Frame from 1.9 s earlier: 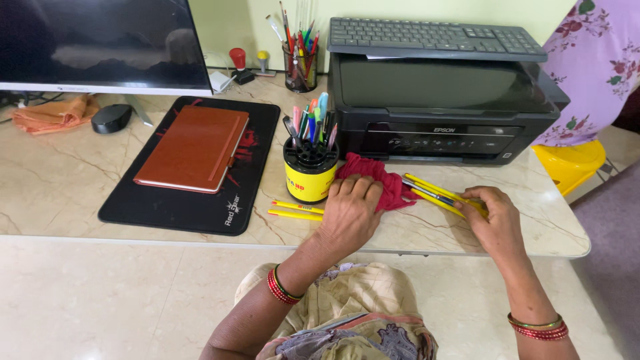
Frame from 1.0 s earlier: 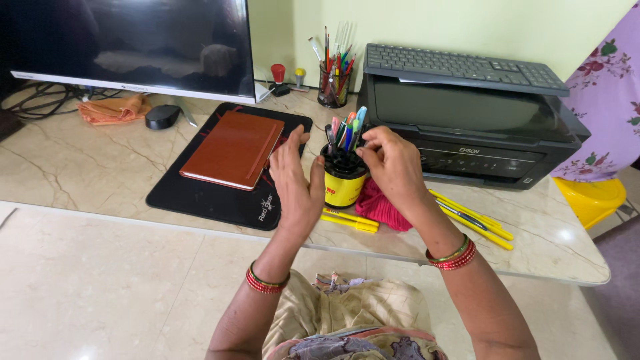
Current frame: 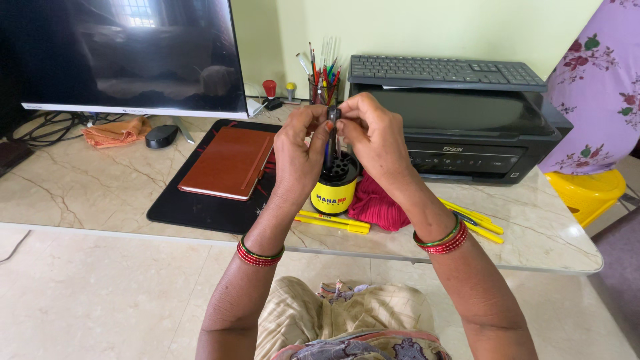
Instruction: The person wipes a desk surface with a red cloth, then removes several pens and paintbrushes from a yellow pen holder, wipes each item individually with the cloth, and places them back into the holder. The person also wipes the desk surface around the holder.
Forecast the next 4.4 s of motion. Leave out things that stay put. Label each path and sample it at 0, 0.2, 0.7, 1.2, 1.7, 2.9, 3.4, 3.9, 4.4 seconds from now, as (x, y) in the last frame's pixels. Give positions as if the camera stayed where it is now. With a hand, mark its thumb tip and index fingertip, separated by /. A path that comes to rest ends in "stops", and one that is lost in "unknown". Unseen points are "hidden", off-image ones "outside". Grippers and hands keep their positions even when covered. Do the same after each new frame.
pair of black and silver pens: (333, 128) (348, 125) (422, 163) (419, 190) (412, 188) (429, 176) stops
pink pen: (319, 134) (319, 134) (319, 134) (319, 134) (319, 134) (304, 145) (337, 128) (438, 186) (444, 195)
left hand: (328, 124)/(326, 113) (342, 125)/(340, 112) (412, 172)/(414, 160) (413, 202)/(409, 179) (406, 204)/(404, 182) (308, 144)/(304, 145) (334, 144)/(317, 125) (318, 179)/(310, 162) (307, 195)/(298, 182)
right hand: (341, 121)/(342, 112) (352, 128)/(355, 108) (427, 168)/(423, 155) (432, 189)/(427, 187) (417, 184)/(413, 177) (325, 167)/(329, 156) (335, 135)/(333, 130) (454, 190)/(446, 185) (460, 189)/(453, 178)

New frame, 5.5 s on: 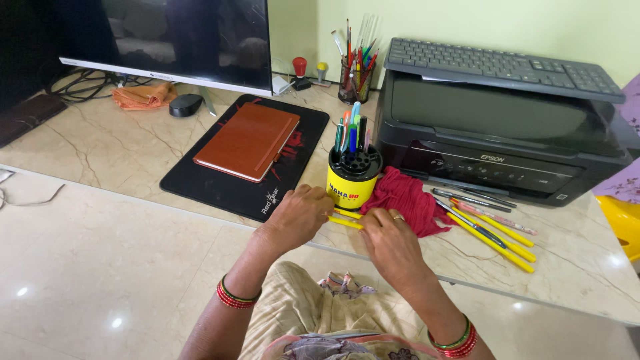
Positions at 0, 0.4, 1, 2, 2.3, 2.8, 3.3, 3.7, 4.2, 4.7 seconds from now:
yellow pen: (347, 213) (358, 215) (324, 207) (341, 235) (338, 230) (318, 232) (350, 230) (350, 222) (333, 165) (327, 135)
yellow pen: (345, 223) (350, 224) (326, 221) (343, 238) (341, 235) (325, 237) (353, 234) (364, 226) (382, 171) (360, 130)
left hand: (325, 218)/(327, 214) (327, 227)/(335, 217) (313, 226)/(317, 217) (331, 235)/(336, 225) (330, 232)/(331, 224) (300, 236)/(303, 227) (330, 242)/(332, 232) (338, 240)/(338, 230) (328, 182)/(330, 174) (333, 154)/(335, 144)
right hand: (363, 233)/(364, 224) (363, 235)/(370, 228) (345, 237)/(353, 227) (357, 241)/(359, 231) (356, 238)/(358, 225) (347, 238)/(349, 221) (356, 231)/(358, 221) (357, 232)/(361, 220) (386, 173)/(387, 160) (361, 125)/(362, 114)

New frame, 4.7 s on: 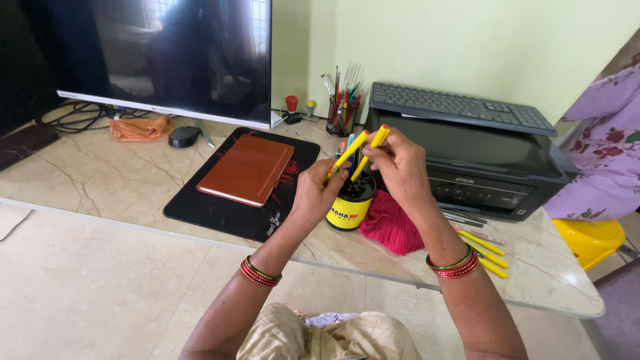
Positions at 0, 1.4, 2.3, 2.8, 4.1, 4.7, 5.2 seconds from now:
red cloth: (390, 224) (390, 224) (390, 224) (390, 224) (390, 224) (390, 224) (405, 219)
yellow pen: (347, 154) (339, 177) (394, 153) (377, 158) (362, 168) stops
yellow pen: (370, 152) (352, 168) stops
left hand: (343, 174)/(344, 165) (329, 185)/(332, 175) (332, 187)/(335, 179) (333, 188)/(336, 179) (344, 195)/(335, 176) (339, 188)/(332, 169) (368, 237)/(376, 225)
right hand: (369, 148)/(370, 139) (353, 179)/(353, 160) (399, 150)/(398, 146) (380, 156)/(380, 151) (374, 193)/(379, 176) (383, 210)/(389, 192) (378, 245)/(383, 236)

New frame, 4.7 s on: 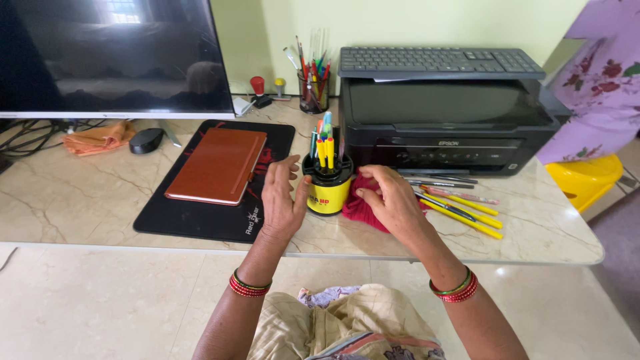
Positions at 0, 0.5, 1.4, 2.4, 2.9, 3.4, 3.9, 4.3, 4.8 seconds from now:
red cloth: (362, 202) (382, 201) (398, 208) (398, 208) (378, 210) (414, 208) (402, 208) (407, 219) (402, 224)
yellow pen: (462, 219) (462, 219) (438, 213) (358, 233) (337, 225) (414, 171) (410, 164) (413, 172) (404, 174)
left hand: (308, 176)/(297, 156) (347, 223)/(353, 210) (360, 242)/(357, 221) (356, 235)/(353, 231) (336, 220)/(338, 218) (414, 177)/(413, 170) (406, 154)/(408, 154) (409, 171)/(411, 169) (406, 177)/(401, 175)
right hand: (359, 192)/(363, 171) (359, 230)/(363, 219) (454, 227)/(453, 220) (362, 243)/(362, 233) (385, 217)/(390, 213) (424, 193)/(421, 185) (408, 197)/(413, 181) (414, 194)/(411, 192) (407, 197)/(408, 199)

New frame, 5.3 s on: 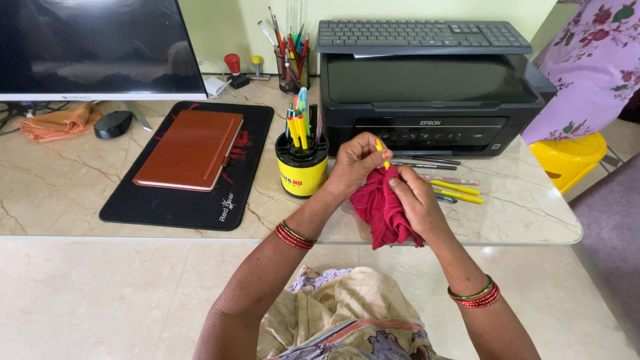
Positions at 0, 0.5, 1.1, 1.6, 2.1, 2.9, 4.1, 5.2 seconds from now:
red cloth: (385, 208) (404, 209) (400, 208) (393, 210) (401, 196) (413, 185) (427, 180) (400, 199)
yellow pen: (383, 155) (385, 151) (379, 148) (379, 146) (374, 141) (391, 157) (438, 157) (396, 162)
left hand: (387, 152)/(383, 152) (377, 141)/(384, 120) (388, 155)/(386, 148) (393, 157)/(381, 157) (386, 148)/(391, 144) (398, 171)/(399, 163) (401, 178)/(401, 172) (397, 166)/(400, 161)
right hand: (392, 180)/(391, 182) (407, 184)/(399, 183) (405, 182)/(396, 179) (401, 185)/(395, 183) (426, 164)/(414, 166) (428, 161)/(418, 158) (453, 151)/(451, 144) (405, 179)/(408, 166)

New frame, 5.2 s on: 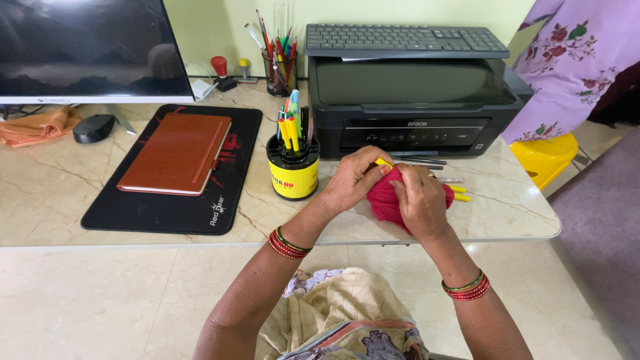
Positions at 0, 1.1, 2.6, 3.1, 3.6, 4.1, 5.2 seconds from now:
left hand: (386, 168)/(388, 163) (384, 168)/(384, 161) (375, 149)/(370, 147) (385, 163)/(376, 162) (384, 159)/(377, 157) (374, 157)/(381, 145) (364, 147)/(364, 141)
right hand: (394, 180)/(397, 168) (394, 181)/(397, 167) (404, 175)/(411, 169) (388, 183)/(393, 173) (387, 182)/(393, 174) (391, 181)/(395, 171) (398, 183)/(403, 183)

